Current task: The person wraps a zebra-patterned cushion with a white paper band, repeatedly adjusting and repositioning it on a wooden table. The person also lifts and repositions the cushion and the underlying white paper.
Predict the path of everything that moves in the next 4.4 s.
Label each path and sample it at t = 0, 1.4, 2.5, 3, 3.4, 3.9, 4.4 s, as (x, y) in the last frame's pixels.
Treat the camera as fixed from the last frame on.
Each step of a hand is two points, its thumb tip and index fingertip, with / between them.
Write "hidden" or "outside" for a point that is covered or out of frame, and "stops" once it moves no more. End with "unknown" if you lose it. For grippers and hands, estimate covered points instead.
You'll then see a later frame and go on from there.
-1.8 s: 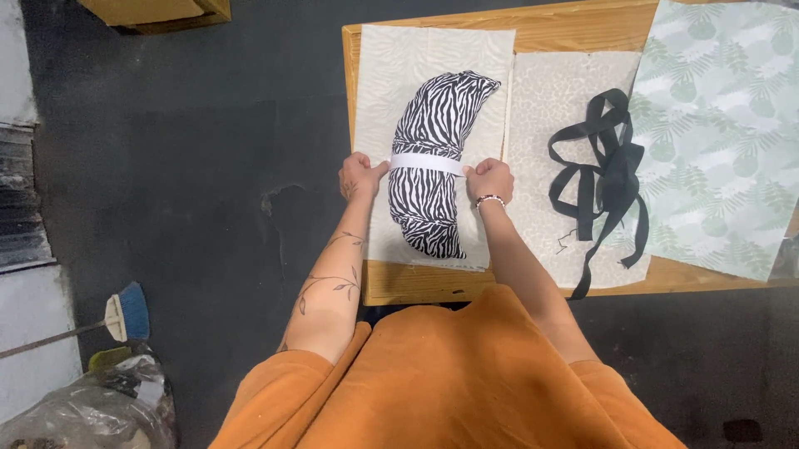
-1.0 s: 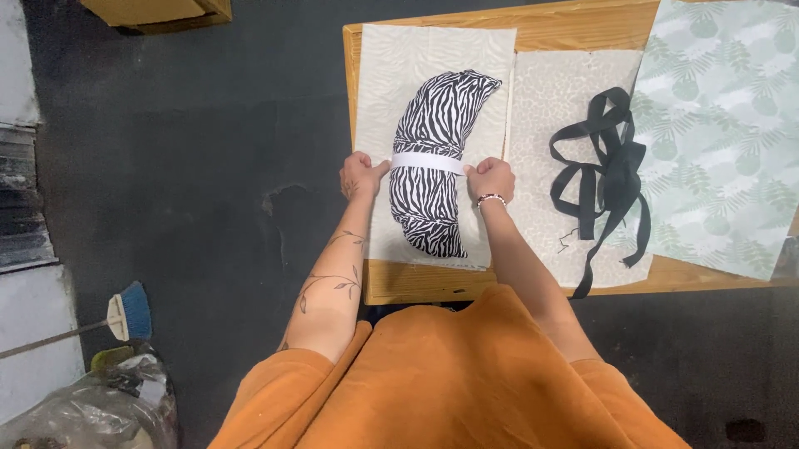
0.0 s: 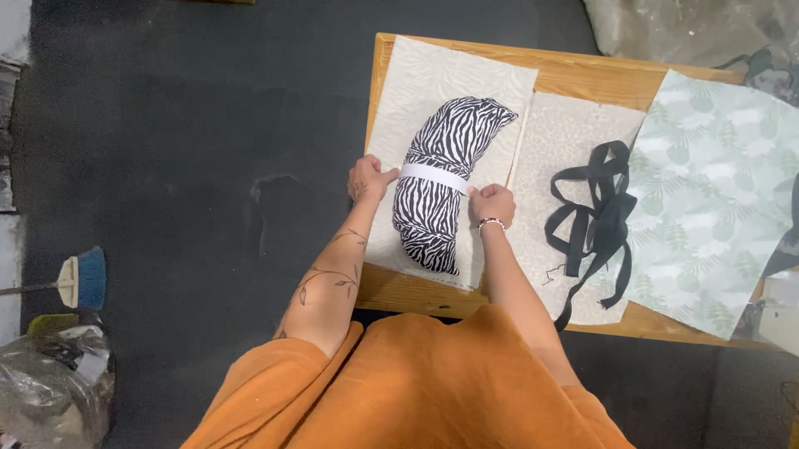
white band strip: (434, 175) (435, 175) (382, 163) (389, 168) (542, 221) (512, 237) (503, 232)
left hand: (399, 173)/(381, 173) (398, 172)/(381, 171) (393, 186)/(397, 186) (409, 180)/(407, 186) (529, 265)/(522, 279) (466, 256)/(464, 242) (456, 240)/(448, 231)
right hand: (468, 191)/(478, 198) (468, 190)/(477, 197) (470, 207)/(474, 204) (481, 227)/(484, 222) (529, 226)/(495, 217) (554, 220)/(552, 209) (557, 224)/(561, 215)

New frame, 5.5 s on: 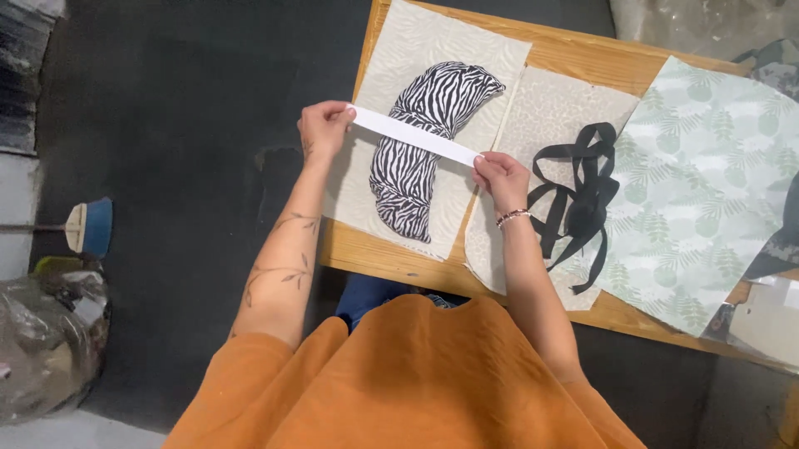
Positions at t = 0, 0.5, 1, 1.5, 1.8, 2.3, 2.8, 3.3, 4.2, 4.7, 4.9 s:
white band strip: (415, 136) (417, 140) (414, 140) (414, 141) (414, 141) (415, 142) (414, 142) (443, 152) (453, 223) (440, 208) (449, 215)
left hand: (352, 109)/(349, 105) (357, 112)/(354, 107) (375, 128)/(373, 126) (379, 130)/(376, 130) (376, 132)/(361, 128) (377, 132)/(368, 135) (377, 131)/(371, 124) (382, 141)/(385, 138) (470, 221)/(466, 231) (403, 159)/(389, 175) (406, 167)/(416, 181)
right hand: (476, 159)/(483, 155) (475, 163)/(482, 158) (451, 163)/(458, 158) (445, 162)/(452, 158) (445, 163)/(453, 161) (445, 162)/(457, 163) (446, 162)/(459, 160) (459, 167)/(455, 158) (441, 239)/(443, 253) (492, 208)/(486, 207) (500, 205)/(501, 197)

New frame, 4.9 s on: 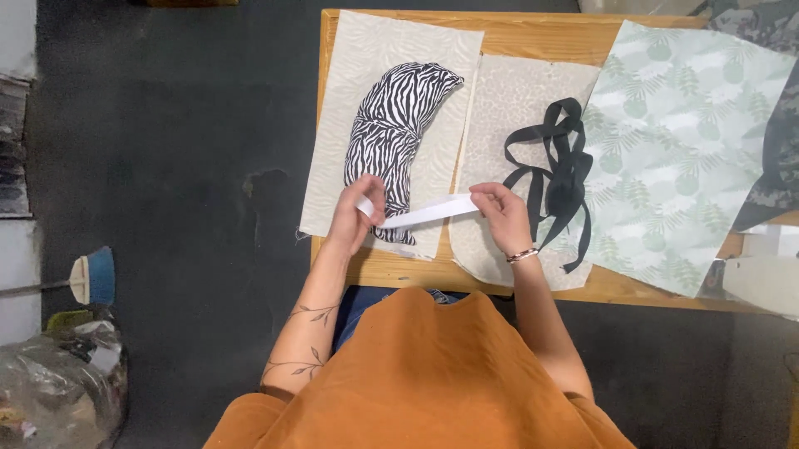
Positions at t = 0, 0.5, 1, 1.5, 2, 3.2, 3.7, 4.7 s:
white band strip: (422, 215) (442, 223) (449, 210) (457, 202) (443, 200) (387, 152) stops
left hand: (369, 175)/(382, 186) (461, 229)/(458, 205) (438, 217)/(427, 230) (417, 203)/(407, 220) (390, 210)/(393, 199) (352, 148)/(351, 143) (340, 145)/(340, 145) (341, 143)/(343, 141)
right hand: (472, 197)/(472, 188) (447, 209)/(447, 198) (489, 183)/(492, 178) (517, 172)/(520, 168) (506, 184)/(514, 176) (421, 162)/(427, 155) (410, 157)/(422, 153) (418, 159)/(421, 156)

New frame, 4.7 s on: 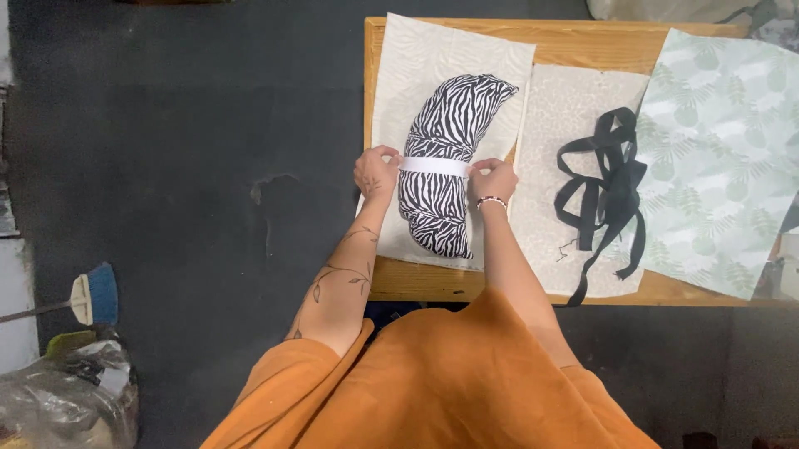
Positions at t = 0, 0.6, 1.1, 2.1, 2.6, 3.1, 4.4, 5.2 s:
white band strip: (436, 165) (435, 164) (445, 183) (458, 211) (451, 220) (479, 225) (469, 210) (468, 217)
zebra-patterned cushion: (439, 162) (440, 159) (460, 136) (577, 124) (582, 136) (609, 147) (530, 129) (538, 137)
off-white rectangular sheet: (446, 146) (446, 142) (454, 101) (508, 34) (490, 46) (586, 52) (471, 63) (474, 65)
left hand: (396, 157)/(397, 155) (402, 156)/(390, 151) (412, 152)/(403, 146) (431, 157)/(424, 152) (438, 168)/(419, 147) (460, 189)/(462, 187) (428, 150)/(414, 154) (425, 165)/(409, 170)
right hand: (471, 170)/(474, 167) (462, 166)/(496, 158) (486, 163)/(496, 155) (549, 158)/(552, 148) (552, 162)/(554, 150) (560, 166)/(563, 152) (559, 179)/(564, 153) (547, 170)/(556, 152)

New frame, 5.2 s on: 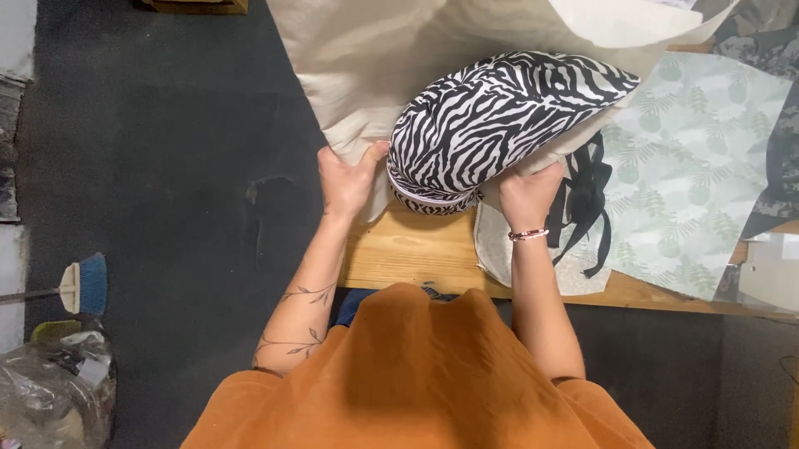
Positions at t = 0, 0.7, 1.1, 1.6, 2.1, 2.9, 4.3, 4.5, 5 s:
white band strip: (427, 201) (430, 187) (428, 187) (425, 184) (419, 186) (426, 189) (426, 183) (427, 175) (423, 176)
zebra-patterned cushion: (489, 125) (447, 132) (438, 151) (431, 161) (424, 182) (433, 165) (450, 121) (440, 132) (431, 153)
off-white rectangular sheet: (431, 56) (444, 117) (439, 130) (433, 143) (426, 167) (433, 144) (443, 103) (439, 113) (435, 133)
left hand: (387, 148)/(372, 153) (390, 151)/(381, 151) (388, 161)/(383, 161) (389, 167)/(380, 164) (385, 181)/(371, 178) (392, 168)/(381, 166) (383, 138)/(372, 136) (385, 146)/(377, 142) (386, 159)/(376, 152)
right hand: (503, 160)/(511, 144) (474, 165)/(486, 158) (465, 172)/(477, 164) (459, 176)/(471, 165) (446, 190)/(466, 182) (457, 180)/(469, 172) (479, 159)/(491, 150) (470, 157)/(485, 148) (459, 168)/(472, 159)

